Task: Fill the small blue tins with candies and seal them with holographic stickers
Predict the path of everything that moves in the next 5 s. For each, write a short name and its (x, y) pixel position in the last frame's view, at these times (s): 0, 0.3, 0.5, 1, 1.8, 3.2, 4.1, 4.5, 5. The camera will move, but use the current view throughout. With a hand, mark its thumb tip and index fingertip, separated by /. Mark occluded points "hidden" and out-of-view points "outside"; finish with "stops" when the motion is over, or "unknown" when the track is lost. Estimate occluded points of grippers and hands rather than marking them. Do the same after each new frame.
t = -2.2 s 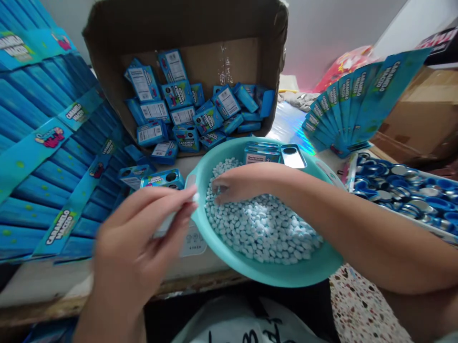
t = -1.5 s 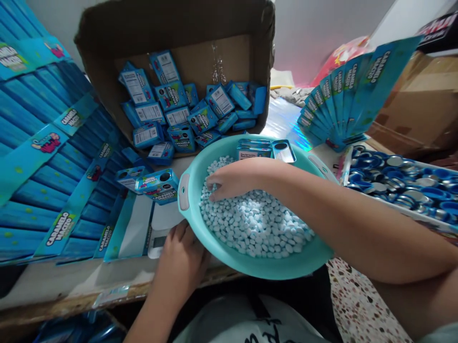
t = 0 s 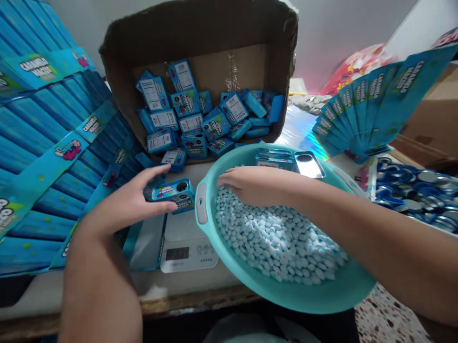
small blue candy tin: (174, 195) (174, 189) (181, 173) (187, 175) (172, 197) (175, 197) (178, 174) (172, 187) (174, 196)
left hand: (177, 199)/(170, 165) (180, 195)/(177, 184) (178, 189)/(182, 175) (188, 195)/(206, 182) (178, 201)/(177, 182) (178, 208)/(180, 175) (183, 197)/(202, 191) (177, 196)/(173, 168) (164, 178)/(166, 165)
right hand: (239, 195)/(220, 192) (210, 180)/(213, 190) (213, 157)/(204, 173) (215, 164)/(210, 175) (224, 210)/(224, 202) (229, 212)/(230, 211) (228, 212)/(225, 208) (228, 212)/(227, 209) (228, 209)/(230, 209)

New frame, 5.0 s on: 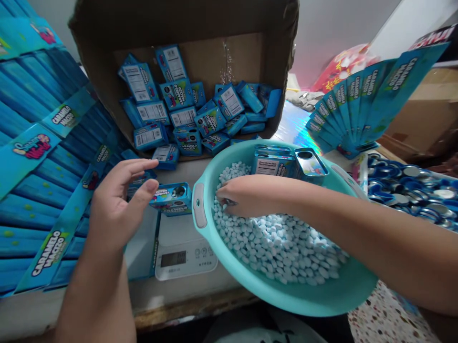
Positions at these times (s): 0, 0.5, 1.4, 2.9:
left hand: (157, 179)/(158, 163) (145, 170)/(147, 163) (155, 177)/(155, 172) (155, 178)/(157, 171)
right hand: (229, 209)/(230, 209) (219, 201)/(228, 206) (198, 186)/(235, 199) (207, 153)/(216, 176)

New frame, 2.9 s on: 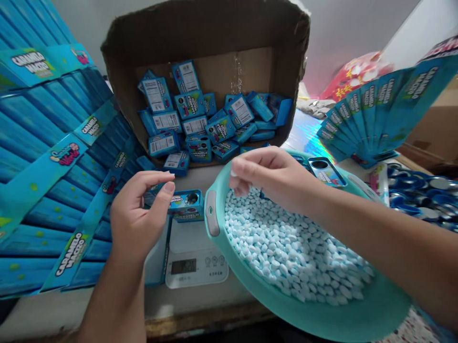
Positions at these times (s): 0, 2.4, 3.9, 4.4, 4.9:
left hand: (172, 184)/(174, 178) (189, 195)/(192, 184) (174, 182)/(176, 177) (170, 183)/(170, 177) (175, 186)/(176, 180)
right hand: (228, 164)/(234, 185) (244, 206)/(246, 214) (245, 234)/(242, 222) (249, 236)/(243, 228) (244, 212)/(242, 214)

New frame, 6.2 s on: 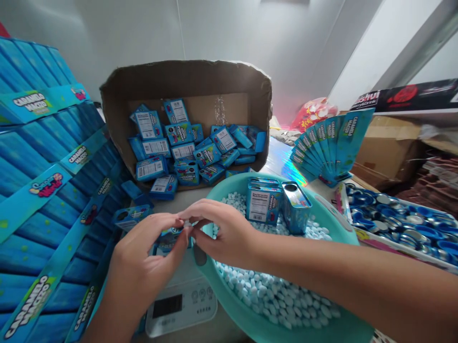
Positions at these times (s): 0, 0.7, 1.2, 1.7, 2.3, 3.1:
small blue candy tin: (169, 243) (176, 233) (179, 232) (178, 231) (177, 230) (175, 233)
left hand: (185, 232)/(184, 225) (177, 228)/(178, 217) (178, 229)/(181, 224) (180, 228)/(179, 218) (191, 233)/(191, 210) (161, 220)/(160, 195)
right hand: (197, 233)/(177, 224) (204, 249)/(177, 208) (223, 226)/(205, 207) (232, 241)/(194, 209) (220, 246)/(194, 216) (218, 237)/(195, 224)

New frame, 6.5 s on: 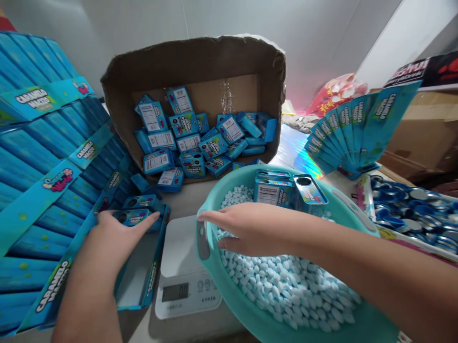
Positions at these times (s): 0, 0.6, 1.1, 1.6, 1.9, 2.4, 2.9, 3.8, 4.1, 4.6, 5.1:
small blue candy tin: (133, 220) (143, 213) (141, 214) (135, 221) stops
small blue candy tin: (273, 193) (273, 193) (272, 207) (269, 205) (252, 194) (198, 221) (174, 202) (246, 211) (244, 216) stops
handful of pale blue candies: hidden hidden hidden hidden hidden hidden hidden (247, 262) (269, 232) (252, 183) (244, 202)
left hand: (158, 212)/(121, 208) (162, 205)/(120, 200) (161, 205)/(123, 195) (153, 206)/(115, 187) (157, 209)/(136, 187) (191, 238)/(187, 206) (180, 217)/(168, 210) (242, 217)/(239, 199) (241, 222)/(240, 206) (244, 224)/(242, 214) (244, 225)/(244, 213)
right hand: (224, 243)/(200, 219) (224, 232)/(207, 214) (255, 194)/(248, 185) (260, 193)/(244, 185) (250, 185)/(234, 175) (199, 257)/(208, 257) (226, 211)/(224, 205) (243, 277)/(237, 259) (252, 227)/(257, 237) (257, 148)/(253, 176) (263, 155)/(256, 181)

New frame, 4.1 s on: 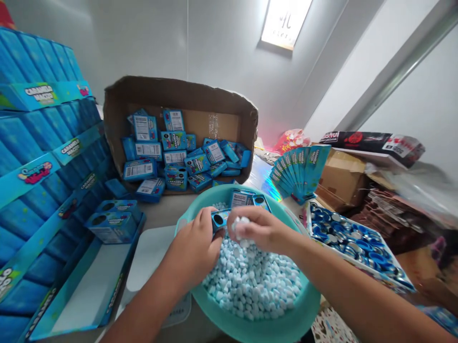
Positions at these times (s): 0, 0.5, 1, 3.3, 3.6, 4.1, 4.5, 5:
small blue candy tin: (220, 224) (219, 223) (218, 224) (212, 219) (215, 217) (215, 214) (213, 215) (217, 208)
handful of pale blue candies: (240, 229) (230, 195) (223, 208) hidden hidden hidden hidden hidden
left hand: (218, 229)/(218, 216) (220, 231)/(219, 223) (220, 232)/(221, 222) (218, 220)/(211, 212) (220, 219)/(210, 206) (219, 218)/(209, 204) (217, 219)/(209, 206) (217, 218)/(205, 198)
right hand: (229, 223)/(232, 235) (236, 169)/(231, 189) (240, 174)/(234, 193) (242, 208)/(201, 207) (247, 200)/(211, 190) (228, 194)/(214, 192) (224, 204)/(213, 207) (232, 183)/(222, 194)

